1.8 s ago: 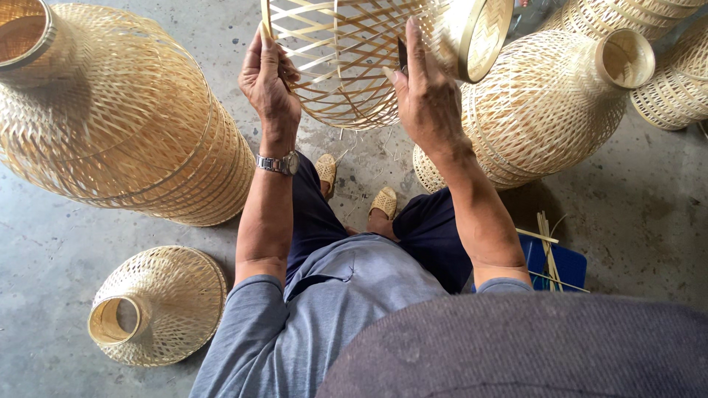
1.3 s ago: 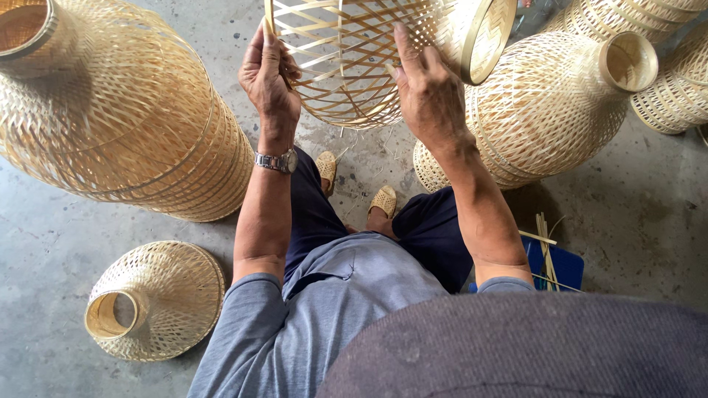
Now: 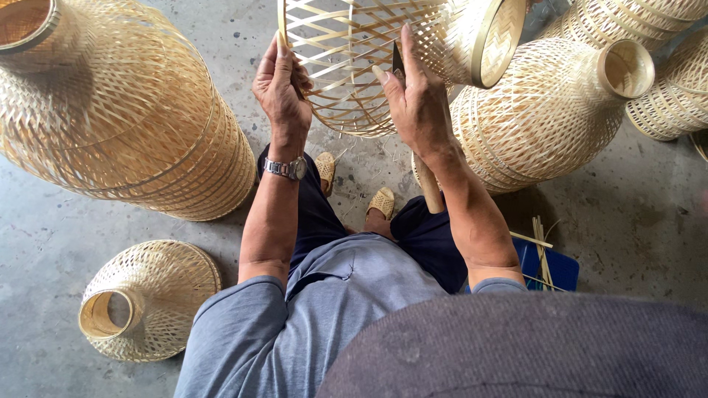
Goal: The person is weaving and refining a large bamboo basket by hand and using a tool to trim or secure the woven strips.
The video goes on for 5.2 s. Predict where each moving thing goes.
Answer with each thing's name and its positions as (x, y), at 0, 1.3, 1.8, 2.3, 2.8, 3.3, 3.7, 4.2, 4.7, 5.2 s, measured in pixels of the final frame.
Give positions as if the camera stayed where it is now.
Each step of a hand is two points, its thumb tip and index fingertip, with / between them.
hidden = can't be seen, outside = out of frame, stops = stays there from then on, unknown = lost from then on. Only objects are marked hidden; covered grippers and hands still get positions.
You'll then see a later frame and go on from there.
woven bamboo basket: (396, 48) (371, 50) (390, 60) (402, 64) (413, 74) (420, 82) (417, 86) (415, 91) (417, 97) (417, 100)
wooden-handled knife: (416, 126) hidden (478, 190) (476, 98) (474, 100) (462, 122) (460, 129) (475, 169) (471, 177) (470, 180)
left hand: (282, 51)/(281, 34) (266, 40)/(266, 24) (270, 56)/(269, 41) (287, 67)/(287, 54) (345, 78)/(335, 63) (364, 90)/(359, 88) (360, 99)/(356, 97) (364, 95)/(359, 92) (376, 99)/(369, 85) (365, 104)/(365, 94)
right hand: (384, 73)/(410, 29) (380, 145)/(376, 117) (489, 134)/(491, 131) (443, 95)/(463, 97) (454, 93)/(462, 99) (446, 113)/(456, 110) (441, 123)/(453, 119) (433, 136)/(446, 139) (420, 159)/(434, 154) (417, 170)/(432, 159)

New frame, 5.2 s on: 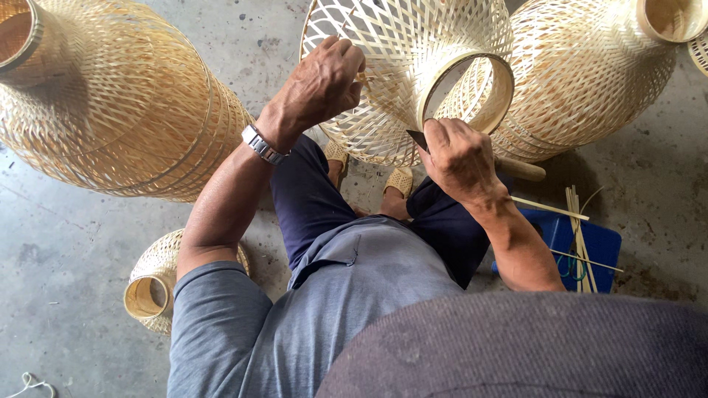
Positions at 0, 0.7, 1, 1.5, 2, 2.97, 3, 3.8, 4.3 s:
woven bamboo basket: (409, 69) (397, 76) (397, 77) (398, 76) (400, 73) (409, 65) (409, 65) (400, 68) (406, 66)
left hand: (355, 81)/(352, 69) (354, 90)/(343, 89) (345, 83)/(343, 86) (349, 79)/(346, 84) (350, 78)/(347, 79) (355, 83)/(348, 63) (363, 82)/(357, 64) (367, 88)/(366, 77) (346, 79)/(338, 64)
right hand: (417, 147)/(430, 134) (413, 151)/(426, 142) (416, 149)/(427, 140) (416, 146)/(427, 136) (417, 145)/(428, 138) (431, 132)/(441, 135) (430, 132)/(441, 135) (420, 149)/(428, 142) (428, 140)/(438, 140)

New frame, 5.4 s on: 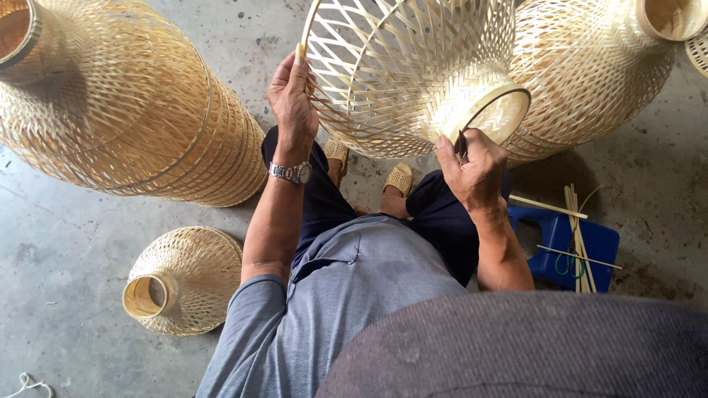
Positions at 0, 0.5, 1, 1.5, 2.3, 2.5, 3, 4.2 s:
woven bamboo basket: (412, 66) (430, 68) (419, 67) (413, 38) (381, 24) (383, 27) (372, 33) (376, 33)
wooden-handled knife: (467, 155) (505, 158) (541, 129) (521, 165) (426, 78) (425, 80) (429, 120) (395, 94)
left hand: (297, 61)/(303, 52) (299, 58)/(317, 56) (293, 52)/(304, 50) (269, 30)/(277, 18) (252, 34)/(259, 20) (255, 40)/(262, 23) (255, 59)/(261, 46) (257, 80)/(263, 68)
right hand: (440, 137)/(458, 147) (451, 133)/(470, 139) (478, 106)/(491, 110) (495, 128)/(520, 91) (407, 70)/(445, 25) (404, 69)/(438, 26) (416, 60)/(431, 28) (393, 84)/(398, 48)

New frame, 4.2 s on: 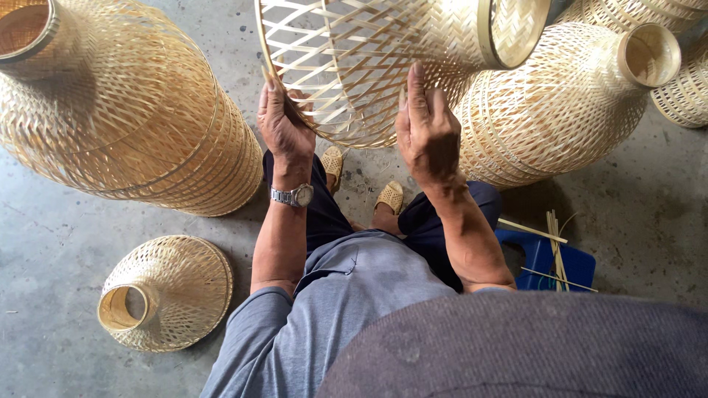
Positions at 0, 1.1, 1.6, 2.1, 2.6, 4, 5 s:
woven bamboo basket: (393, 53) (398, 60) (398, 59) (396, 59) (398, 60) (365, 52) (383, 67)
wooden-handled knife: (407, 111) (431, 158) (430, 160) (431, 160) (426, 154) (379, 177) (484, 138)
left hand: (271, 86)/(278, 75) (277, 87)/(286, 73) (277, 87)/(285, 75) (278, 88)/(286, 77) (279, 90)/(286, 79) (264, 81)/(269, 66) (262, 59)/(274, 52)
right hand: (404, 101)/(416, 68) (407, 113)/(432, 68) (402, 111)/(418, 70) (413, 107)/(423, 70) (396, 107)/(418, 64) (368, 161)/(365, 137) (436, 95)/(464, 52)

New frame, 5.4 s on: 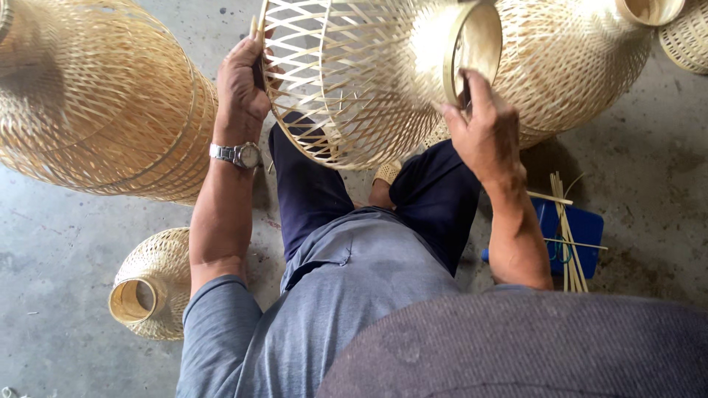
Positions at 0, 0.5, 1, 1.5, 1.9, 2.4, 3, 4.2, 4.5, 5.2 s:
woven bamboo basket: (376, 72) (393, 107) (376, 84) (321, 82) (299, 81) (282, 79) (286, 79) (288, 78) (288, 78) (301, 69)
wooden-handled knife: (467, 102) (478, 145) (452, 162) (422, 124) (387, 168) (359, 155) (362, 153) (357, 130) (358, 105) (488, 54)
left hand: (255, 37)/(265, 30) (308, 29)/(314, 23) (260, 10)/(259, 28) (190, 18)/(196, 40) (153, 43)/(170, 47) (147, 64)/(148, 48) (154, 67)/(151, 49) (144, 57)/(149, 44) (148, 51)/(155, 41) (167, 11)/(174, 36)
right hand: (440, 102)/(465, 70) (450, 144)/(471, 116) (424, 158)/(443, 129) (387, 124)/(404, 86) (353, 141)/(351, 99) (308, 108)/(315, 60) (310, 106)/(320, 47) (337, 131)/(337, 86) (336, 101)/(345, 49) (383, 47)/(371, 13)

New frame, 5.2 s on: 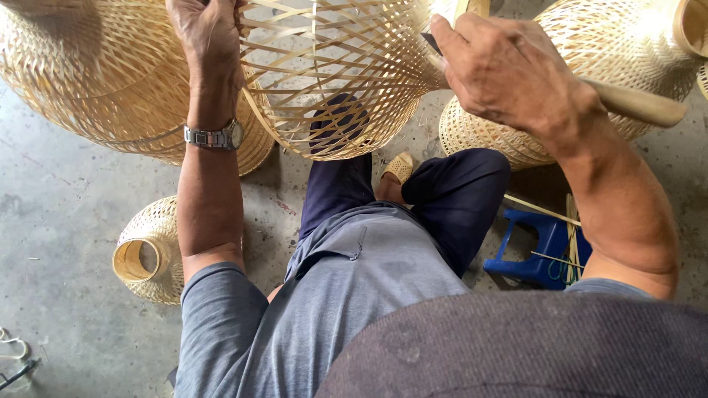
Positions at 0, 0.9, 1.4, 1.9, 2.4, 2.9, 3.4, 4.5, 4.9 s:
wooden-handled knife: (553, 80) (552, 75) (546, 78) (532, 89) (521, 97) (523, 92) (506, 91) (448, 123) (425, 181)
left hand: outside/(231, 5) outside/(249, 1) outside/(247, 7) outside/(245, 2) outside outside/(237, 4) outside/(232, 4) outside outside
right hand: (445, 53)/(441, 17) (436, 50)/(443, 39) (429, 57)/(432, 26) (423, 64)/(411, 23) (426, 55)/(404, 26) (402, 75)/(400, 17) (393, 80)/(391, 16) (382, 88)/(397, 40) (432, 118)/(401, 116)

